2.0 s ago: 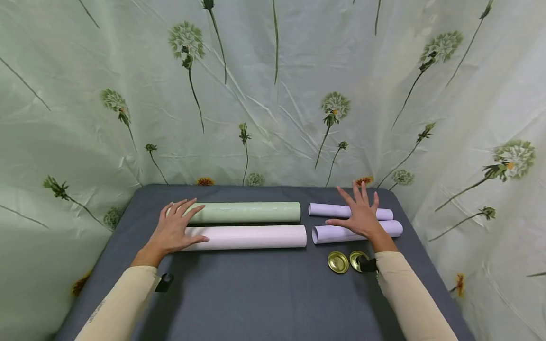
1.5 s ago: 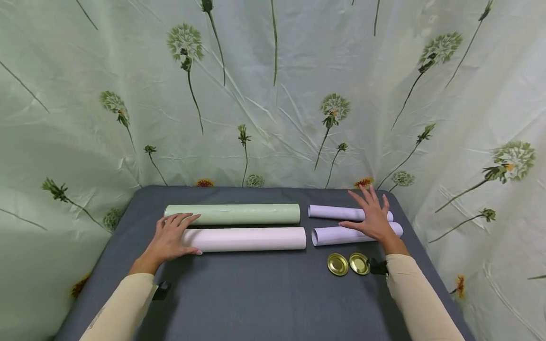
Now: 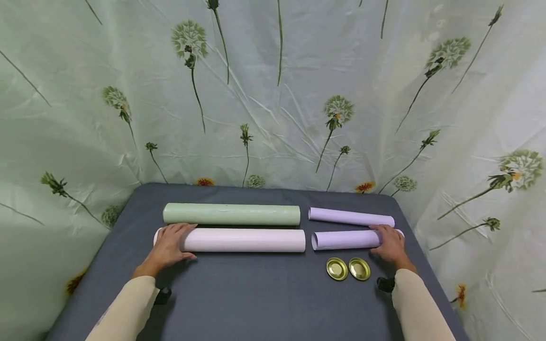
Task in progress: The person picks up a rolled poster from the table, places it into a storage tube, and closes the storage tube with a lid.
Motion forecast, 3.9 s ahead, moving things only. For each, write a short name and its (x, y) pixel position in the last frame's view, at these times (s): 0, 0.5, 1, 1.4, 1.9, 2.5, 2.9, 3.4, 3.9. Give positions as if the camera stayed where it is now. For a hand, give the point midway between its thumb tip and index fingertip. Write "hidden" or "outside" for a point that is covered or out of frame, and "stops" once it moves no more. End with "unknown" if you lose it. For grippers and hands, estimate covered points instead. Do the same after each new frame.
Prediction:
rolled lavender poster: (357, 239) (357, 239) (358, 240) (358, 240) (359, 240) (360, 237) (364, 236) (364, 233) (366, 231)
right hand: (370, 241) (370, 243) (367, 243) (367, 243) (368, 243) (370, 240) (375, 239) (376, 235) (378, 233)

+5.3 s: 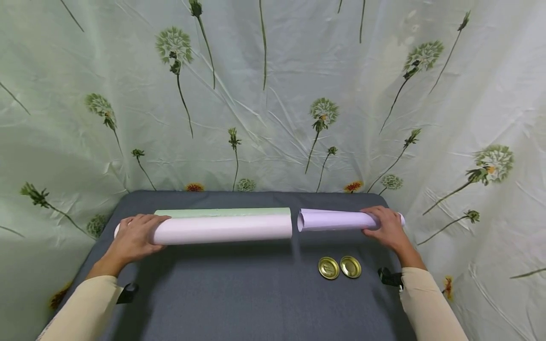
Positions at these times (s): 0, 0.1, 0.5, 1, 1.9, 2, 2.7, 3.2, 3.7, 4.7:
rolled lavender poster: (351, 221) (350, 220) (348, 220) (346, 221) (339, 220) (338, 220) (334, 223) (328, 225) (321, 224) (314, 224)
right hand: (362, 223) (361, 222) (359, 222) (357, 222) (350, 222) (349, 222) (344, 224) (340, 227) (335, 227) (325, 226)

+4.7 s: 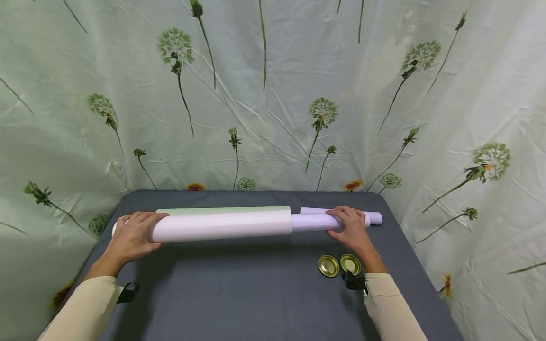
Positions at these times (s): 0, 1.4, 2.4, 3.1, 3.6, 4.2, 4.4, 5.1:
rolled lavender poster: (314, 223) (305, 221) (301, 222) (301, 224) (307, 222) (312, 222) stops
right hand: (325, 224) (308, 223) (295, 224) (293, 226) (311, 219) (332, 219) stops

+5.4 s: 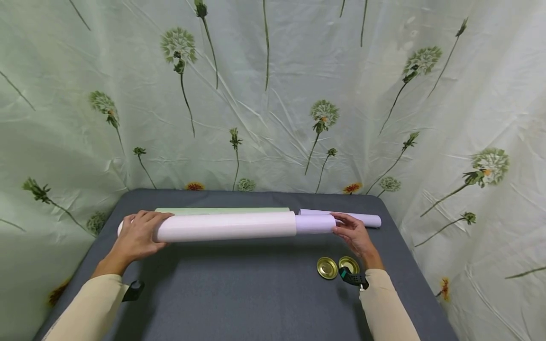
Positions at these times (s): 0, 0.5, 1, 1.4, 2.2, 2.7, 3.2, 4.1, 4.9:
rolled lavender poster: (313, 224) (313, 224) (311, 225) (309, 224) (306, 224) (305, 226) (303, 226) (300, 226) hidden
right hand: (331, 223) (330, 223) (326, 224) (320, 223) (313, 224) (311, 226) (306, 226) (300, 226) (297, 225)

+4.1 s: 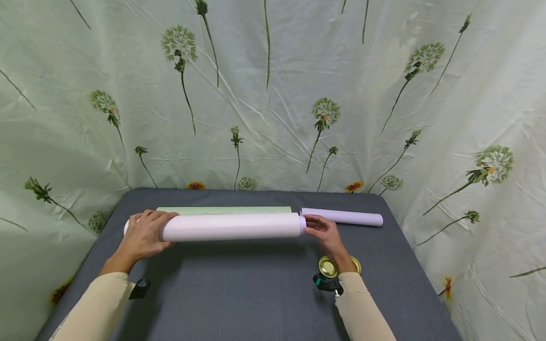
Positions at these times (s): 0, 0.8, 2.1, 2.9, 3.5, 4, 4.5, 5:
right hand: (302, 224) (298, 224) (310, 225) (340, 237) (348, 256) (347, 267) stops

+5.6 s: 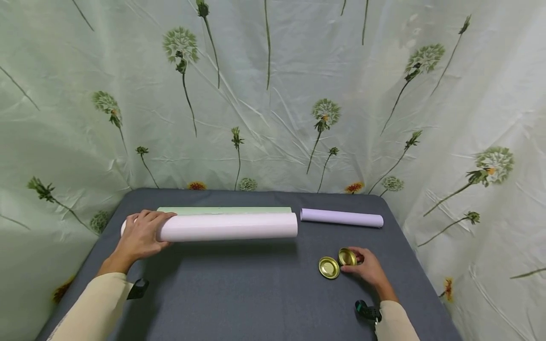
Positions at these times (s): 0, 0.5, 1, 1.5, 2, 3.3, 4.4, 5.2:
round gold metal lid: (348, 258) (339, 251) (331, 244) (325, 237) (322, 233) (310, 225) (306, 224) (304, 224)
right hand: (344, 261) (336, 255) (327, 247) (322, 240) (317, 235) (307, 227) (305, 225) (300, 226)

